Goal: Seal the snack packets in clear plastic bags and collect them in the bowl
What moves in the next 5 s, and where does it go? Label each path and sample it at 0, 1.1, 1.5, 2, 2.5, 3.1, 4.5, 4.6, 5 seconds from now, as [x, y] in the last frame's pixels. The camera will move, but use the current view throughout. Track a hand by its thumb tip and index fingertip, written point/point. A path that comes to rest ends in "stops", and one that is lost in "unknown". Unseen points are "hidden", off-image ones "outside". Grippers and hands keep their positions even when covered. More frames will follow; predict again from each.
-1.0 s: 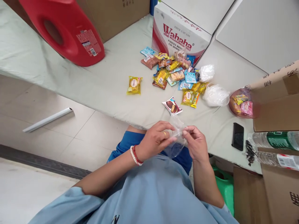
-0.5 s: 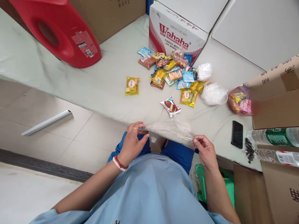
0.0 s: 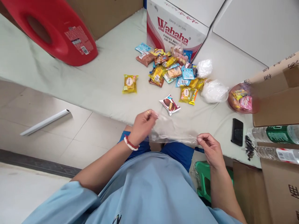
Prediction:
clear plastic bag: [174, 131] [166, 128] [171, 129] [166, 117] [154, 120] stops
yellow snack packet: [157, 74] [157, 74] [157, 74] [157, 74] [157, 74] [156, 80] [166, 116] [164, 115] [204, 104]
brown cookie packet: [156, 82] [156, 82] [156, 82] [156, 82] [156, 82] [154, 86] hidden hidden [164, 115]
right hand: [197, 140]/[197, 140] [189, 120]/[189, 122] [192, 122]/[192, 124] [196, 93]/[196, 94] [179, 69]/[184, 68] [158, 90]/[159, 71] [169, 121]/[167, 111] [167, 121]/[166, 112] [200, 109]/[206, 103]

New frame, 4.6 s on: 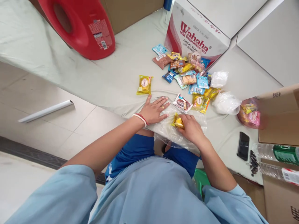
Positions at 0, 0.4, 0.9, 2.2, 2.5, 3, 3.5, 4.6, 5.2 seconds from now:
clear plastic bag: [171, 129] [171, 129] [171, 129] [171, 129] [171, 129] [184, 131] [188, 131] [198, 124] [199, 126]
yellow snack packet: [178, 121] [217, 114] hidden [217, 120] stops
dark blue snack packet: [169, 76] [169, 76] [169, 76] [178, 124] [180, 124] [184, 124] [184, 124] [187, 124] [187, 124]
left hand: [168, 114]/[170, 104] [168, 118]/[171, 110] [162, 122]/[166, 112] [157, 120]/[164, 109] [158, 121]/[164, 109] [154, 126]/[167, 115] [160, 135]/[166, 134] [181, 126]/[189, 123] [181, 128]/[188, 125]
right hand: [179, 128]/[177, 117] [211, 118]/[216, 112] [172, 86]/[172, 76] [175, 128]/[173, 117] [180, 128]/[176, 118] [191, 140]/[194, 127] [197, 146]/[195, 144] [197, 117]/[196, 112] [193, 112]/[190, 114]

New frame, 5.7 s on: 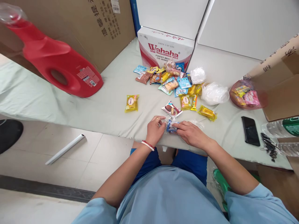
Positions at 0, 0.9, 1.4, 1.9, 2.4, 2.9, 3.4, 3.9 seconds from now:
clear plastic bag: [175, 126] [172, 128] [171, 128] [184, 128] [185, 130] [185, 130] [173, 127] [176, 125]
dark blue snack packet: [171, 127] [171, 129] [169, 128] [175, 126] [181, 129] [181, 129] [174, 127] hidden
left hand: [165, 122]/[166, 117] [155, 129]/[159, 132] [163, 129]/[160, 119] [169, 129]/[170, 129] [178, 136]/[182, 131] [178, 136]/[183, 131] [170, 131]/[172, 125] [186, 137]/[187, 130]
right hand: [179, 134]/[175, 136] [177, 134]/[174, 137] [176, 136]/[171, 135] [175, 137]/[168, 132] [192, 125]/[195, 122] [191, 128]/[192, 127] [178, 124]/[176, 124] [187, 129]/[184, 130]

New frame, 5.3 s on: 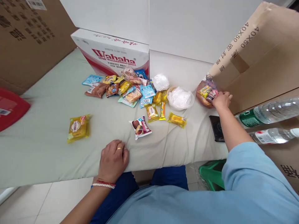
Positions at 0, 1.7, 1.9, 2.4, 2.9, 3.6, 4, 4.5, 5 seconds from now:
clear plastic bag: hidden hidden [135, 139] [138, 164] [141, 168] [144, 170] [152, 161] [152, 159] [158, 154]
left hand: [123, 148]/[125, 146] [122, 152]/[126, 150] [115, 155]/[120, 155] [120, 172]/[135, 163] [131, 163]/[129, 171] [121, 163]/[117, 174] [128, 167]/[127, 170] [136, 184]/[129, 176] [149, 178]/[147, 169]

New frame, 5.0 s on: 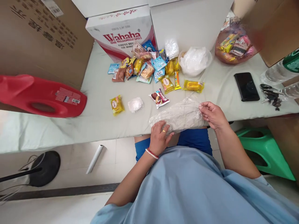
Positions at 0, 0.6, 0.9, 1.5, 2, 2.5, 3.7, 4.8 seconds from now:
clear plastic bag: [178, 116] [183, 117] [181, 116] [173, 118] [170, 113] [171, 116] [159, 117] [164, 112]
folded whitish plastic bag: [135, 105] [135, 105] [135, 105] [135, 105] [130, 100] [128, 100] stops
left hand: [173, 134]/[171, 128] [159, 120]/[160, 122] [159, 119]/[159, 122] [152, 110]/[151, 114] [145, 110]/[142, 106] [147, 112]/[148, 109] [146, 129]/[143, 106] [139, 111]/[134, 101]
right hand: [197, 108]/[200, 106] [201, 111]/[203, 108] [197, 112]/[199, 106] [180, 123]/[173, 121] [180, 128]/[174, 126] [177, 135]/[169, 131] [166, 104]/[167, 104] [155, 127]/[156, 129]

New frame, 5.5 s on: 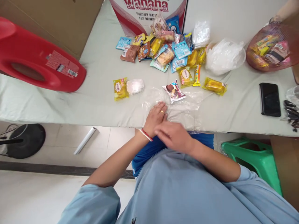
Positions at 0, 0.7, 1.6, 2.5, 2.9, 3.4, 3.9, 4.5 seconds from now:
clear plastic bag: [177, 108] [173, 115] [168, 114] [171, 111] stops
white chocolate pie packet: [174, 91] [174, 90] [195, 73] stops
beige cracker packet: [165, 57] [165, 57] [165, 57] [165, 57] [162, 56] [159, 104] [163, 107] [164, 107]
left hand: [166, 115]/[169, 108] [160, 113]/[162, 103] [161, 115]/[158, 98] [151, 109]/[149, 96] [153, 110]/[150, 96] [152, 109]/[149, 96] [149, 109]/[147, 96] [149, 108]/[147, 96]
right hand: [155, 134]/[154, 134] [179, 82]/[182, 81] [170, 113]/[167, 106] [180, 88]/[177, 90] [163, 61]/[160, 53] [159, 108]/[160, 99] [163, 111]/[162, 102] [163, 67]/[161, 64]

